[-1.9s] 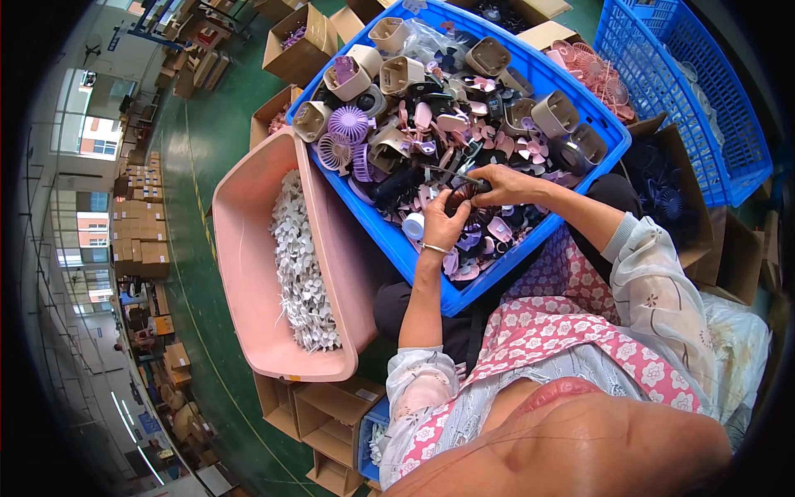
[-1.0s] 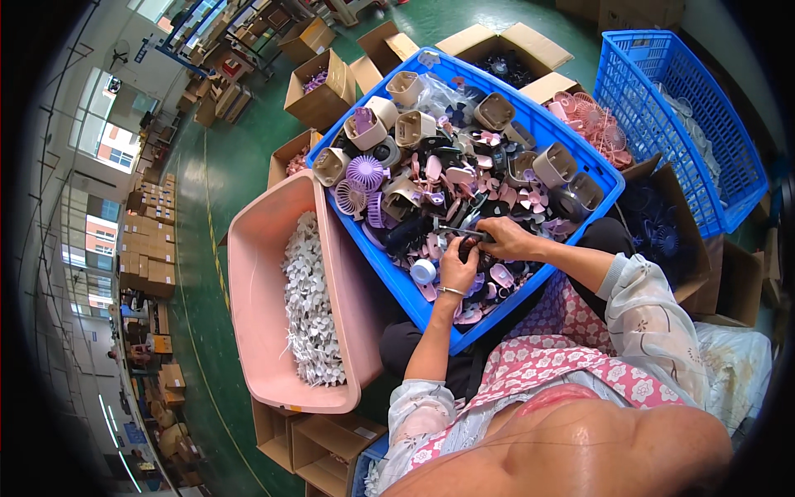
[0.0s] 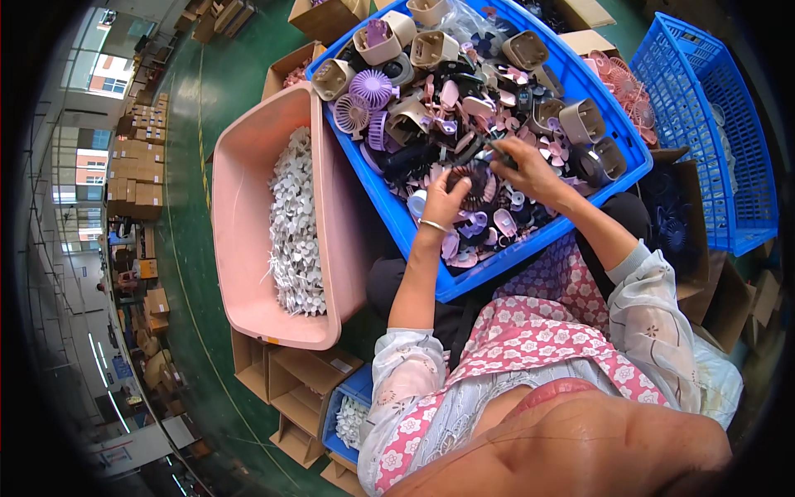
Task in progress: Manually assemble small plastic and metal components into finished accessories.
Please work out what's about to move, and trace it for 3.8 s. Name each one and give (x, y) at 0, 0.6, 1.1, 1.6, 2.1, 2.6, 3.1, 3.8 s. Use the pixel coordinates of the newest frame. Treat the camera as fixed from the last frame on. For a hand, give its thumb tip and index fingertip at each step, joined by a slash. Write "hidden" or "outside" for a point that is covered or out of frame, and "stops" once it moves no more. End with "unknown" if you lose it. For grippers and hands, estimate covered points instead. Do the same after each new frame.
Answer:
dark-handled screwdriver: (501, 155) (482, 180) (481, 184) (482, 177) (488, 194) (487, 198) (490, 198) (494, 201)
black round fan grille: (470, 185) (447, 166) (449, 167) (448, 166) (456, 177) stops
left hand: (468, 181)/(469, 172) (446, 170)/(443, 155) (447, 172)/(444, 159) (455, 173)/(449, 162) (459, 183)/(453, 171) stops
right hand: (494, 164)/(491, 145) (489, 195)/(476, 171) (489, 197)/(474, 173) (497, 197)/(481, 174) (496, 204)/(480, 185) stops

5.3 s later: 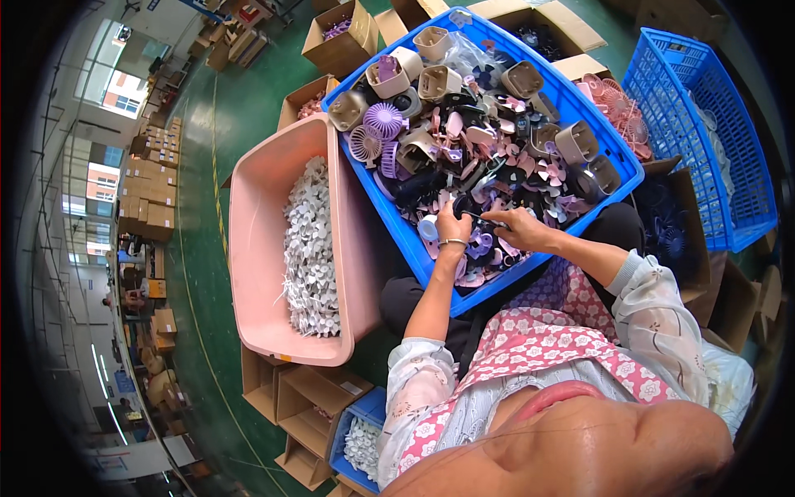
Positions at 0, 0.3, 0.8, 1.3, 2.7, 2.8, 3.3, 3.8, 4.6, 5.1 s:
dark-handled screwdriver: (492, 222) (490, 224) (492, 226) (486, 225) (482, 212) (481, 214) (490, 202) (502, 185) (498, 197) (479, 202)
black round fan grille: (463, 206) (464, 210) (466, 214) (463, 212) (457, 196) (456, 198) (433, 188) (479, 210) (442, 194) (444, 196)
left hand: (466, 212)/(461, 202) (465, 214)/(460, 204) (466, 213)/(462, 203) (462, 216)/(461, 207) (464, 196)/(455, 189) (461, 200)/(453, 198) (410, 184)/(421, 181) (480, 213)/(477, 206) (433, 187)/(431, 181) (448, 198)/(444, 183)
right hand: (498, 231)/(484, 215) (499, 234)/(484, 219) (498, 235)/(484, 219) (497, 234)/(482, 220) (491, 221)/(477, 203) (493, 224)/(476, 207) (485, 213)/(483, 192) (494, 205)/(496, 200) (499, 206)/(486, 186) (489, 216)/(475, 194)

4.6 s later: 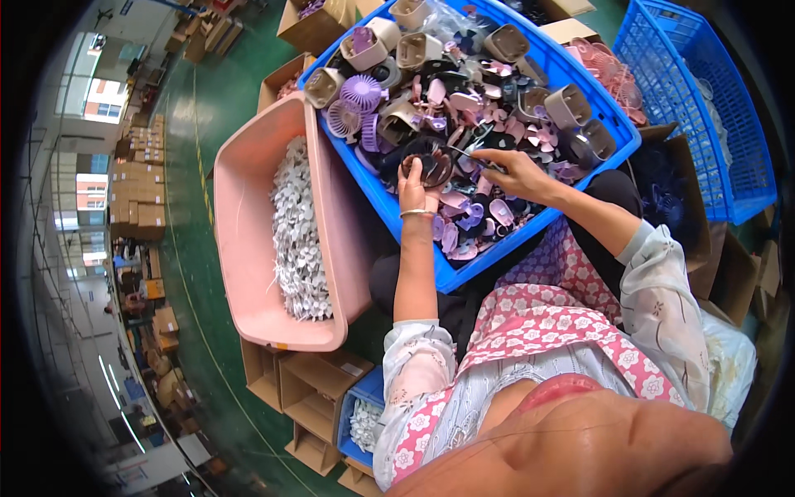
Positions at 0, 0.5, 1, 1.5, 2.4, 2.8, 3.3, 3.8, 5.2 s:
dark-handled screwdriver: (487, 163) (467, 169) (469, 163) (472, 172) (468, 172) (468, 170) (467, 172) (479, 188) (475, 181)
black round fan grille: (427, 163) (430, 165) (440, 158) (443, 169) (444, 163) (447, 164) (444, 166) (455, 180) (442, 166)
left hand: (418, 156)/(416, 150) (434, 167)/(429, 152) (432, 159)/(435, 147) (445, 171)/(437, 159) (447, 167)/(443, 151) (449, 168)/(445, 152) (447, 170)/(444, 154) (454, 186)/(454, 174) (444, 173)/(437, 158)
right hand: (488, 173)/(473, 153) (478, 184)/(463, 162) (481, 175)/(467, 156) (487, 187)/(471, 168) (484, 186)/(467, 164) (485, 185)/(468, 165) (488, 189)/(469, 168) (501, 210)/(475, 184) (479, 187)/(473, 178)

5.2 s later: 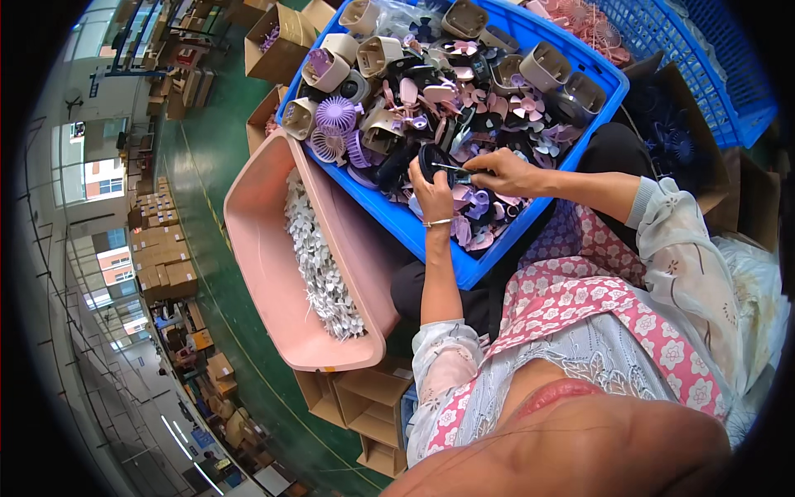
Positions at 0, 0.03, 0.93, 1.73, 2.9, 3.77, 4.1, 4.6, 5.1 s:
dark-handled screwdriver: (470, 171) (468, 168) (467, 173) (458, 159) (488, 140) (483, 136) (488, 136) (487, 143) (486, 146)
black round fan grille: (435, 164) (434, 162) (431, 168) (455, 181) (478, 166) (437, 163) (433, 164) (470, 167) (465, 169)
left hand: (439, 171)/(428, 157) (440, 170)/(427, 156) (425, 162)/(425, 166) (421, 161)/(449, 153) (481, 200)/(471, 185) (408, 163)/(424, 156) (410, 160)/(424, 155) (463, 167)/(464, 160) (442, 161)/(456, 160)
right hand: (475, 177)/(467, 169) (475, 176)/(468, 169) (472, 181)/(463, 180) (472, 207)/(459, 157) (467, 164)/(472, 159) (477, 143)/(474, 143) (473, 150)/(475, 152) (476, 159)/(478, 157) (473, 155)/(463, 150)

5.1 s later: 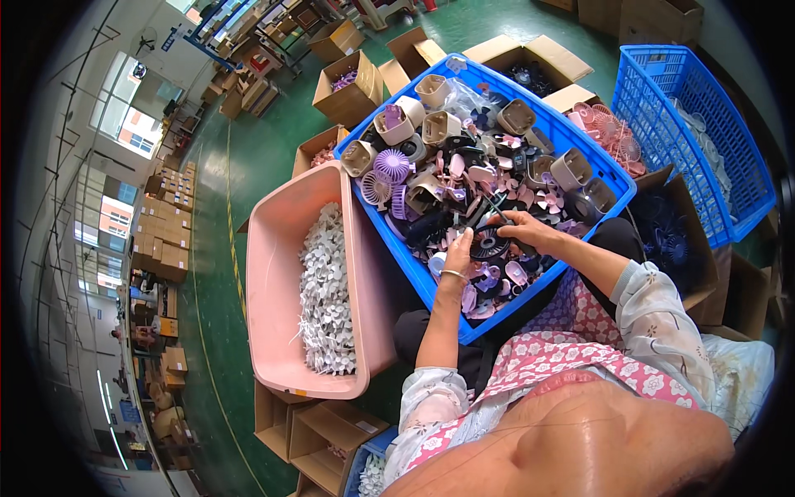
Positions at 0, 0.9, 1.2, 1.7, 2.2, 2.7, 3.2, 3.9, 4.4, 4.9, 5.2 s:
dark-handled screwdriver: (509, 224) (543, 212) (591, 252) (619, 208) (652, 206) (741, 233) (754, 334) (571, 314) (558, 300) (530, 292) (534, 296)
black round fan grille: (487, 241) (517, 230) (562, 256) (600, 199) (600, 58) hidden hidden hidden hidden hidden hidden
black fan handle shell: (425, 227) (425, 227) (425, 227) (425, 227) (425, 227) (425, 227) (425, 227) (425, 227) (434, 230) (445, 233) (456, 240)
left hand: (469, 231)/(479, 234) (476, 238)/(481, 241) (497, 258)/(498, 256) (531, 295)/(516, 291) (538, 297)/(520, 294) (537, 295)/(520, 291) (536, 290)/(519, 292) (524, 277)/(511, 272) (438, 230)/(431, 214) (460, 240)/(441, 239) (468, 237)/(455, 238)
right hand: (498, 228)/(489, 224) (532, 223)/(531, 224) (576, 254)/(574, 251) (604, 208)/(600, 214) (646, 215)/(624, 210) (734, 259)/(722, 308) (742, 363)/(721, 412) (558, 324)/(556, 317) (548, 313)/(546, 308) (522, 306)/(520, 301) (527, 310)/(523, 303)

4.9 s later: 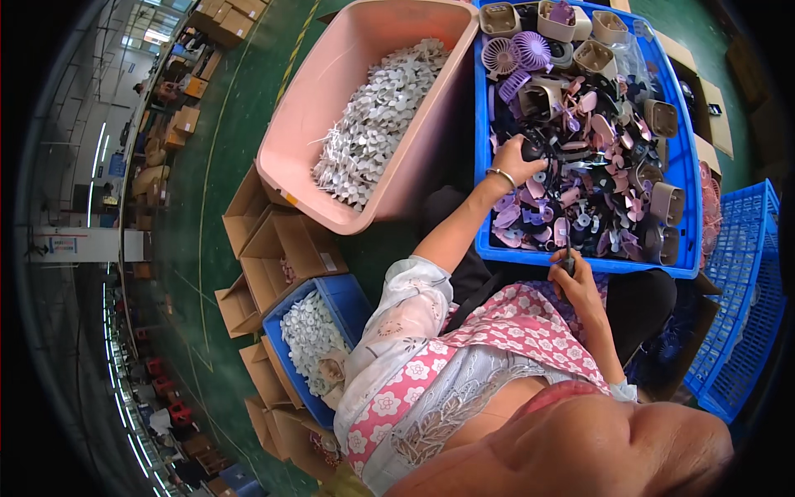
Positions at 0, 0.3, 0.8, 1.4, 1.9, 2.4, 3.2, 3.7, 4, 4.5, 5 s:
dark-handled screwdriver: (568, 263) (568, 270) (569, 263) (581, 223) (620, 237) (724, 181) (632, 208) (604, 209) (645, 225) (644, 214) (643, 202)
black fan handle shell: (535, 145) (541, 160) (524, 155) (554, 181) (599, 215) (717, 138) hidden hidden hidden hidden hidden
thin black plastic strip: hidden hidden hidden hidden hidden hidden (555, 182) (566, 177) (616, 192) hidden hidden
left hand: (545, 163)/(528, 147) (556, 168)/(541, 158) (514, 123)/(548, 132) (552, 154)/(568, 158) (551, 191)/(544, 171) (532, 208)/(537, 183) (556, 175)/(557, 178) (561, 174)/(566, 176) (558, 208)/(557, 201) (536, 210)/(536, 192) (531, 167)/(528, 151)
right hand: (554, 269)/(554, 262) (553, 275)/(554, 265) (556, 270)/(556, 263) (575, 207)/(564, 206) (610, 230)/(604, 232) (717, 165)/(704, 167) (616, 201)/(612, 200) (589, 207)/(582, 207) (628, 224)/(624, 222) (737, 140)/(733, 143) (632, 192)/(621, 185)

